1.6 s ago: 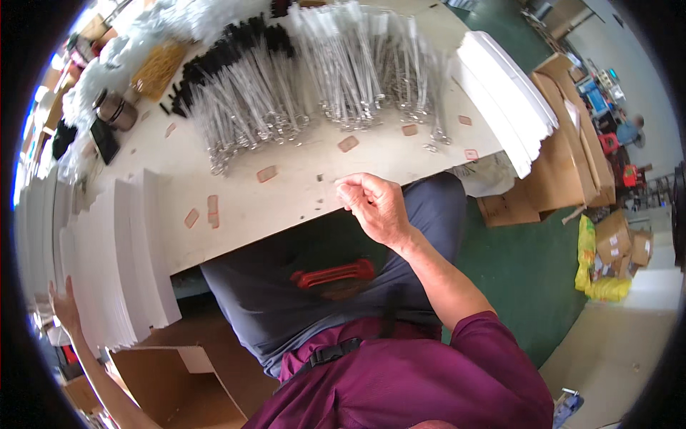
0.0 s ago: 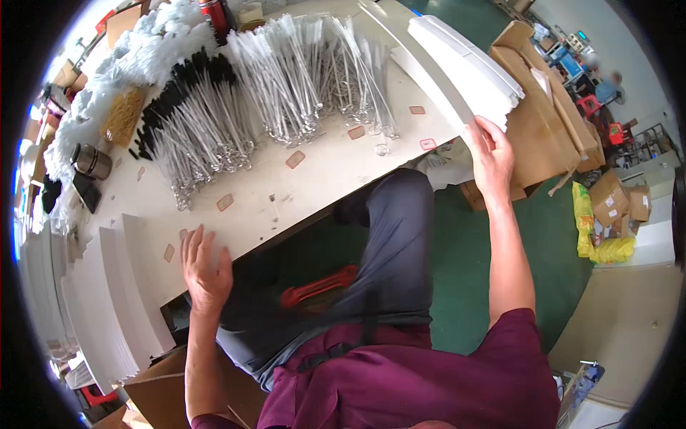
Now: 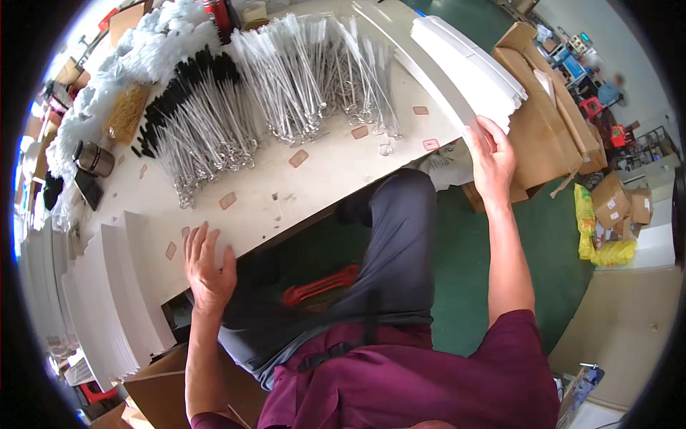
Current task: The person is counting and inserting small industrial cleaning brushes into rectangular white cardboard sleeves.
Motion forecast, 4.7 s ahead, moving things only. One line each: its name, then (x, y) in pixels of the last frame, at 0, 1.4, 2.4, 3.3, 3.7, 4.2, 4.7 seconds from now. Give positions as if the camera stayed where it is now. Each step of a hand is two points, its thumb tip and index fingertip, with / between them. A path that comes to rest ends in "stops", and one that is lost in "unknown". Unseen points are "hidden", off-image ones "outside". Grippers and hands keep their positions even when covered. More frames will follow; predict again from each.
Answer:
white cardboard sleeve: (422, 64) (241, 243) (240, 250) (263, 236) (259, 217) (262, 219) (271, 217)
left hand: (221, 249)/(211, 230) (290, 234)/(281, 197) (291, 249)/(277, 211) (274, 252)/(256, 213) (261, 240)/(240, 203) (274, 242)/(244, 208) (246, 262)/(209, 226)
right hand: (467, 129)/(479, 118) (324, 233)/(328, 195) (319, 213)/(312, 219) (320, 228)/(302, 191) (312, 214)/(292, 182) (312, 221)/(294, 181) (329, 211)/(322, 162)

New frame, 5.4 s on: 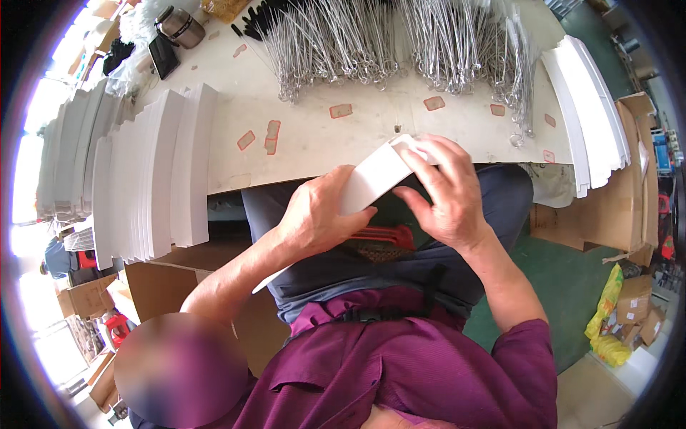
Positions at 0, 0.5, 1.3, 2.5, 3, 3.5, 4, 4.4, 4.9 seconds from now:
white cardboard sleeve: (343, 202) (342, 222) (336, 254) (361, 249) (360, 240) (361, 239) (340, 238) (317, 198) (321, 172)
left hand: (368, 216)/(358, 177) (362, 229)/(354, 190) (377, 234)/(373, 203) (382, 246)/(371, 213) (377, 240)/(362, 202) (374, 241)/(363, 203) (371, 246)/(354, 195) (329, 212)/(322, 171) (333, 188)/(330, 142)
right hand: (404, 191)/(406, 163) (395, 204)/(404, 177) (385, 218)/(386, 198) (387, 213)/(387, 219) (375, 228)/(376, 207) (370, 240)/(373, 210) (396, 203)/(393, 180) (411, 170)/(411, 143) (432, 153)/(425, 140)

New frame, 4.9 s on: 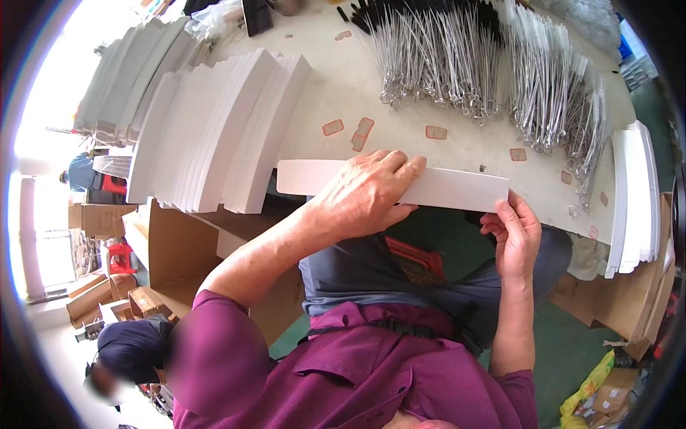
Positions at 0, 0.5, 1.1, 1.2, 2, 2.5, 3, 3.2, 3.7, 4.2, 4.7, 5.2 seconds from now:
white cardboard sleeve: (394, 183) (400, 152) (408, 157) (406, 161) stops
bunch of black-bristled brushes: hidden hidden hidden hidden (372, 52) (384, 41) (385, 31) (387, 26) (380, 23) (376, 35) (534, 171) (555, 204)
left hand: (408, 205)/(420, 161) (408, 173)/(416, 132) (417, 172)/(429, 132) (416, 159)/(421, 124) (395, 81)/(388, 72) (391, 73)/(384, 74) (372, 41)/(376, 45) (380, 38)/(386, 44) (374, 41)/(377, 58) (365, 117)/(376, 140) (466, 217)/(455, 234) (478, 213)/(473, 222)
right hand: (503, 200)/(497, 186) (510, 195)/(509, 182) (510, 196)/(503, 191) (509, 198)/(503, 199) (521, 182)/(516, 184) (486, 158)/(485, 160) (439, 101)/(441, 90) (401, 79)/(404, 60) (391, 83)/(390, 53) (403, 90)/(395, 58) (526, 165)/(503, 163) (559, 190)/(542, 185)

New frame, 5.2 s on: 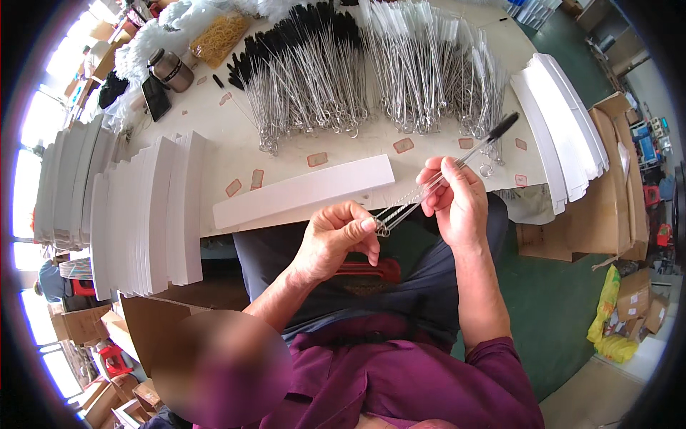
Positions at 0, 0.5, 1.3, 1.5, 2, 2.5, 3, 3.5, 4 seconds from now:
bunch of black-bristled brushes: (448, 175) (471, 173) (467, 152) (468, 152) (466, 148) (458, 146) (430, 85) (427, 84) (430, 79)
bunch of white-bristled brushes: hidden hidden hidden hidden (402, 90) (409, 72) (409, 80) (421, 75) (325, 102)
left hand: (368, 218)/(371, 227) (414, 246)/(408, 256) (389, 132)/(388, 118) (401, 140)/(396, 121) (404, 128)/(402, 126) (398, 96)/(395, 91) (410, 129)/(410, 124) (396, 113)/(397, 98) (134, 23)/outside
right hand: (451, 159)/(430, 163) (480, 154)/(455, 151) (459, 154)/(437, 159) (458, 155)/(437, 159) (454, 156)/(433, 160) (451, 144)/(431, 153) (424, 69)/(410, 81) stops

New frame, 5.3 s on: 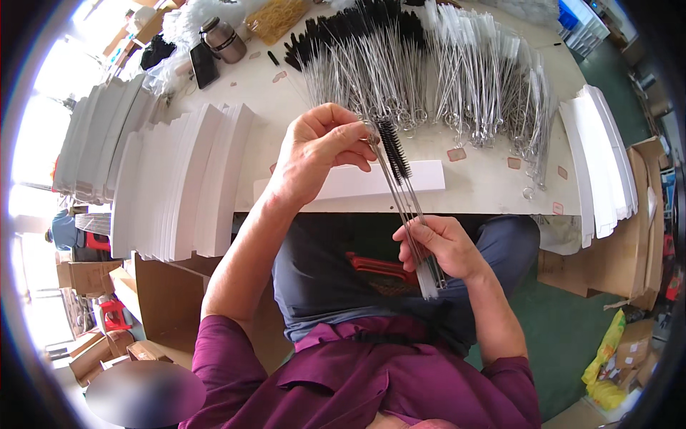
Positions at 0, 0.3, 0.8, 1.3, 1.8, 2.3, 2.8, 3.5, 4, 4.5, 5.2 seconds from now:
bunch of black-bristled brushes: (414, 206) (404, 205) (402, 205) (399, 214) (413, 210) (414, 211) (418, 209) (409, 218) (410, 217) (413, 218) (435, 215)
bunch of white-bristled brushes: (402, 212) (402, 210) (404, 214) (398, 219) (410, 215) (407, 213) (412, 213) (407, 222) (407, 221) (410, 221) (433, 218)
left hand: (358, 120)/(360, 127) (354, 129)/(353, 131) (347, 142)/(347, 142) (405, 205)/(401, 211) (399, 207)/(393, 207) (359, 178)/(362, 178) (366, 195)/(371, 184) (398, 213)/(396, 220) (399, 204)/(402, 216) (388, 206)/(390, 212) (362, 208)/(355, 184)
right hand: (415, 222)/(398, 239) (415, 221)/(398, 240) (414, 224)/(397, 245) (412, 230)/(397, 254) (415, 217)/(406, 232) (419, 216)/(410, 226) (423, 213)/(412, 223) (416, 222)/(409, 233) (417, 222)/(412, 237) (416, 222)/(412, 234) (437, 217)/(430, 229)

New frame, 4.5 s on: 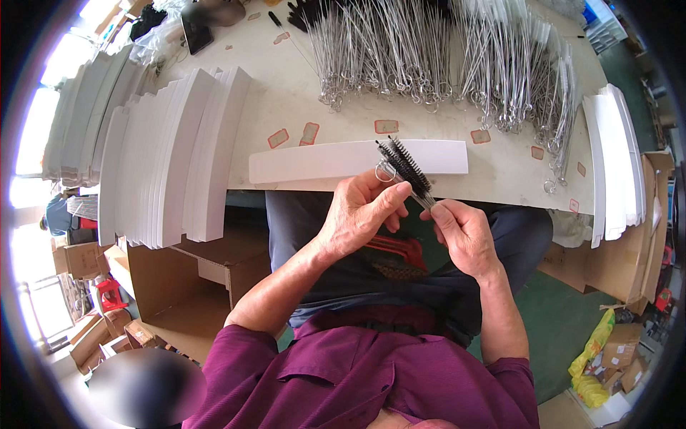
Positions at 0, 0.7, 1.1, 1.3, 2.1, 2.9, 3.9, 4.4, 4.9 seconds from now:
white cardboard sleeve: (358, 159) (358, 159) (359, 155) (355, 175) (260, 130) (261, 132) (275, 136) (278, 137) (290, 138)
bunch of black-bristled brushes: (429, 202) (452, 200) (472, 196) (474, 197) (419, 233) (404, 237) (402, 236) (405, 230) (402, 230)
bunch of white-bristled brushes: (426, 205) (450, 203) (469, 199) (472, 200) (416, 238) (402, 241) stops
left hand: (404, 188)/(404, 193) (373, 189)/(368, 161) (363, 190)/(353, 134) (350, 198)/(345, 154) (247, 98)/(265, 77) (237, 104)/(264, 88) (257, 116)/(296, 99) (260, 108)/(294, 102) (282, 104)/(311, 104)
right hand: (433, 207)/(426, 219) (455, 203)/(445, 215) (470, 201)/(459, 210) (472, 202)/(460, 210) (424, 242)/(413, 253) (407, 248)/(402, 256) (407, 239)/(404, 262) (408, 236)/(408, 251) (407, 237)/(409, 244)

